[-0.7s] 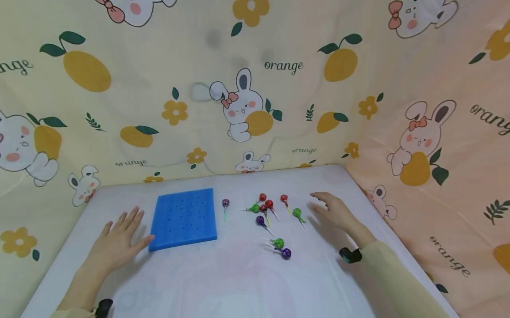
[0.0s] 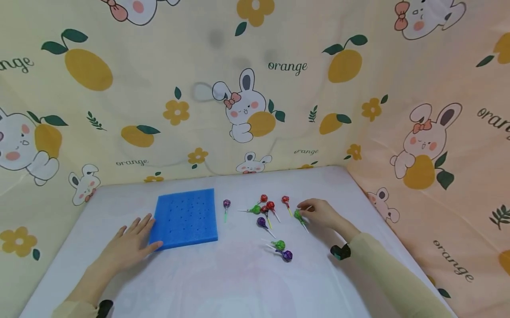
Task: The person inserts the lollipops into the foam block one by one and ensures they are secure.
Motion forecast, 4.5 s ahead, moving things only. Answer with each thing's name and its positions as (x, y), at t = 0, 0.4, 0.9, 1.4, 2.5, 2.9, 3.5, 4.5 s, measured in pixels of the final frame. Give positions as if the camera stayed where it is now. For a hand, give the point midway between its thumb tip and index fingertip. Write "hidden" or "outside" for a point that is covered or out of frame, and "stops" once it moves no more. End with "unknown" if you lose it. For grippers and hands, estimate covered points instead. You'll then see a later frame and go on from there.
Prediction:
green lollipop: (298, 214) (298, 214) (298, 214) (298, 213) (281, 197) (266, 193) (240, 191) (202, 191)
right hand: (303, 210) (302, 211) (302, 212) (302, 210) (284, 196) (269, 192) (243, 191) (205, 190)

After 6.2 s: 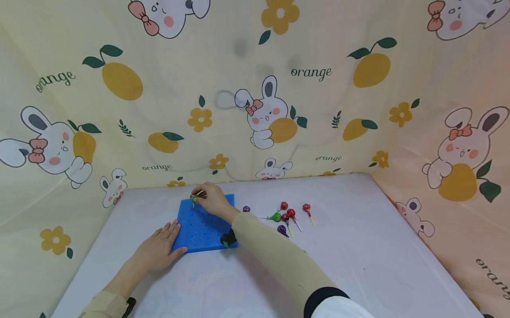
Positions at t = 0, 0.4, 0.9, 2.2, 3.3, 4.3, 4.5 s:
right hand: (198, 197) (197, 198) (196, 198) (215, 196) (252, 207) stops

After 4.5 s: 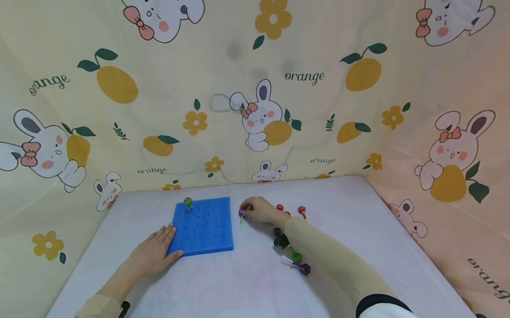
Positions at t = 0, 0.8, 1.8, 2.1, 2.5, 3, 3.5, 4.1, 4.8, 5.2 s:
purple lollipop with green stick: (241, 212) (241, 209) (228, 197) (221, 195) (215, 192) (205, 192) (199, 194) (198, 197) stops
right hand: (246, 211) (245, 209) (231, 197) (225, 196) (218, 191) (209, 191) (203, 194) (202, 198) stops

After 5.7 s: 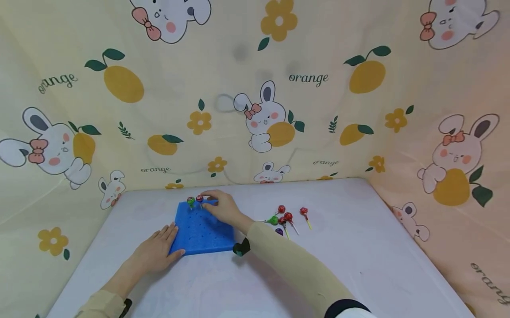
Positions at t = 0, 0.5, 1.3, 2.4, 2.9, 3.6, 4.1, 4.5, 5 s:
dark purple lollipop with white stick: (279, 232) (279, 232) (279, 232) (279, 233) (278, 232) (276, 227) (272, 219) (266, 213) (254, 208)
right hand: (207, 199) (216, 198) (255, 209) (279, 231) (279, 234) (278, 229) (276, 220) (268, 215) (256, 208)

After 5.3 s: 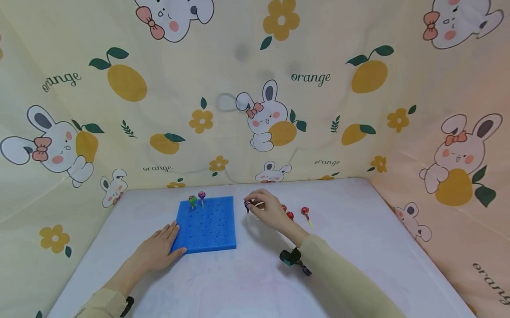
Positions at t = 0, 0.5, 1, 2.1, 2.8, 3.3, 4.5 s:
dark purple lollipop with white stick: (248, 203) (236, 197) (224, 193) (216, 191) (213, 194) stops
right hand: (251, 203) (240, 196) (228, 193) (219, 191) (217, 194) (217, 193) (234, 195)

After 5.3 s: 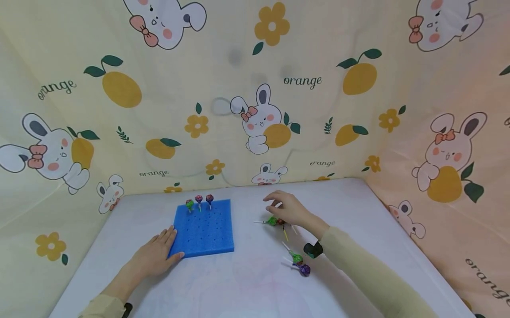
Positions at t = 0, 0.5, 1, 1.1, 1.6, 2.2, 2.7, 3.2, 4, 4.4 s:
red lollipop with white stick: (286, 217) (286, 217) (286, 217) (286, 216) (286, 216) (289, 214) (289, 212) (279, 209) (254, 206) (241, 205)
right hand: (269, 205) (289, 211) (289, 216) (289, 216) (289, 216) (292, 215) (293, 213) (281, 209) (257, 206) (245, 204)

